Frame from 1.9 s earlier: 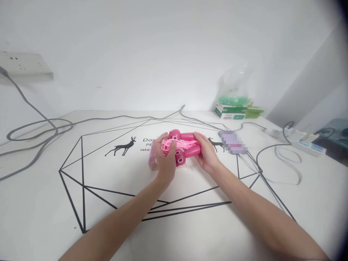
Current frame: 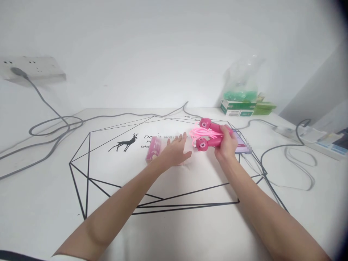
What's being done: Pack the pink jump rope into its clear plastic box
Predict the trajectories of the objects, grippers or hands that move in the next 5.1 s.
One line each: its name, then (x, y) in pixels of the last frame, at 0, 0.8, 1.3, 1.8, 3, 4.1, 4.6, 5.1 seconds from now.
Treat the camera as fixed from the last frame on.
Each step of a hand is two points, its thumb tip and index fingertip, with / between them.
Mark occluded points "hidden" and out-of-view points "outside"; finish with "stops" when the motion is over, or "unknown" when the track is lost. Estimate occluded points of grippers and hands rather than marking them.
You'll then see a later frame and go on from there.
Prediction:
pink jump rope: (210, 136) (196, 143) (196, 144) (187, 148) (183, 149) (175, 151) (173, 150) (170, 151)
left hand: (189, 153)/(188, 135) (180, 153)/(183, 141) (180, 155)/(182, 141) (181, 155)/(183, 141) (183, 155)/(183, 140) (180, 161)/(179, 143) (177, 163)/(179, 144) (176, 163)/(178, 145)
right hand: (221, 126)/(225, 126) (207, 133)/(210, 133) (209, 136)/(211, 135) (199, 138)/(196, 139) (187, 152)/(184, 143) (182, 156)/(179, 142) (184, 157)/(179, 144) (180, 158)/(175, 143)

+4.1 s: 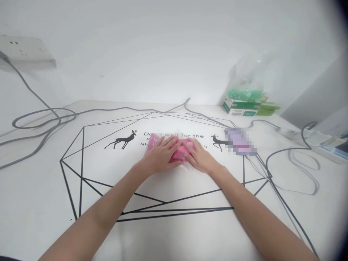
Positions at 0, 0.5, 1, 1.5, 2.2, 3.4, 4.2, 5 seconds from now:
pink jump rope: (178, 150) (176, 150) (173, 150) (171, 151) stops
right hand: (186, 156)/(182, 141) (188, 158)/(183, 143) (183, 158)/(178, 142) (183, 159)/(182, 141) (182, 157)/(181, 141) (184, 160)/(182, 157) (186, 159)/(180, 148) (184, 159)/(178, 152)

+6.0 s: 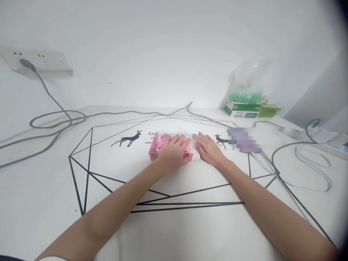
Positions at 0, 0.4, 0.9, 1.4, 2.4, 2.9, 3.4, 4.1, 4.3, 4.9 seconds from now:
left hand: (190, 153)/(188, 139) (189, 152)/(189, 138) (189, 151)/(188, 137) (188, 150)/(189, 137) (190, 150)/(191, 132) (191, 150)/(195, 142) (190, 150)/(192, 149) (192, 150)/(190, 148) (188, 153)/(187, 139) (178, 158)/(173, 133)
right hand: (197, 146)/(191, 137) (191, 149)/(187, 136) (193, 147)/(185, 134) (187, 137)/(181, 132) (191, 148)/(185, 139) (191, 148)/(186, 144) (196, 142)/(191, 137) (195, 140)/(195, 126) (194, 139)/(195, 124) (178, 155)/(178, 135)

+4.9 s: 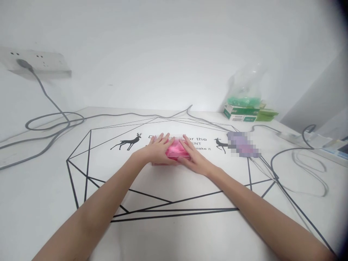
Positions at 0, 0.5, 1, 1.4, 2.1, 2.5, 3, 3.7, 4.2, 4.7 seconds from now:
pink jump rope: (171, 150) (168, 149) (173, 153) (177, 152) (181, 148) stops
clear plastic box with pink end: (170, 150) (168, 149) (173, 154) (178, 153) (182, 148) stops
left hand: (179, 163)/(174, 137) (171, 148)/(173, 140) (179, 162)/(176, 151) (177, 172)/(180, 148) (186, 163)/(181, 145) (188, 162)/(182, 143) (163, 146)/(163, 139) (164, 153)/(166, 147) (164, 153)/(166, 147) (164, 148)/(165, 141)
right hand: (180, 160)/(180, 139) (188, 156)/(178, 147) (191, 155)/(183, 145) (180, 173)/(175, 153) (190, 157)/(185, 149) (192, 156)/(187, 147) (202, 147)/(198, 141) (201, 152)/(200, 146) (202, 152)/(200, 145) (205, 147)/(201, 139)

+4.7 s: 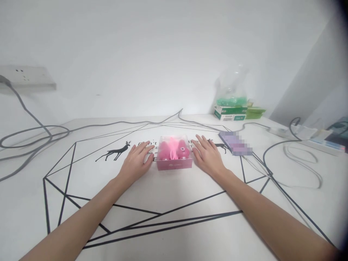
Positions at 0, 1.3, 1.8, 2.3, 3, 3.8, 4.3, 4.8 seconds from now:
left hand: (153, 155)/(154, 148) (172, 165)/(172, 157) (177, 164)/(176, 162) (163, 165)/(170, 157) (169, 164)/(175, 153) (187, 163)/(181, 141) (184, 158)/(184, 146) (197, 164)/(188, 152)
right hand: (195, 149)/(192, 142) (186, 161)/(178, 152) (186, 160)/(179, 154) (186, 160)/(179, 155) (193, 151)/(186, 147) (190, 155)/(186, 138) (193, 150)/(184, 147) (192, 164)/(183, 148)

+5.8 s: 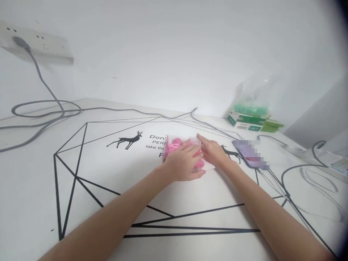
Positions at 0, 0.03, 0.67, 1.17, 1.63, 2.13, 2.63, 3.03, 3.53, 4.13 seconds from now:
left hand: (205, 171)/(203, 158) (205, 171)/(203, 158) (205, 169)/(205, 154) (206, 169)/(207, 151) (203, 168)/(209, 149) (199, 164)/(205, 151) (197, 167)/(207, 154) (204, 169)/(207, 172) (214, 192)/(210, 178) (216, 194)/(214, 176)
right hand: (201, 148)/(197, 136) (201, 148)/(196, 135) (201, 150)/(196, 141) (202, 161)/(196, 146) (199, 163)/(194, 145) (198, 165)/(192, 145) (192, 161)/(186, 151) (195, 161)/(187, 149) (194, 162)/(189, 146) (193, 163)/(186, 148)

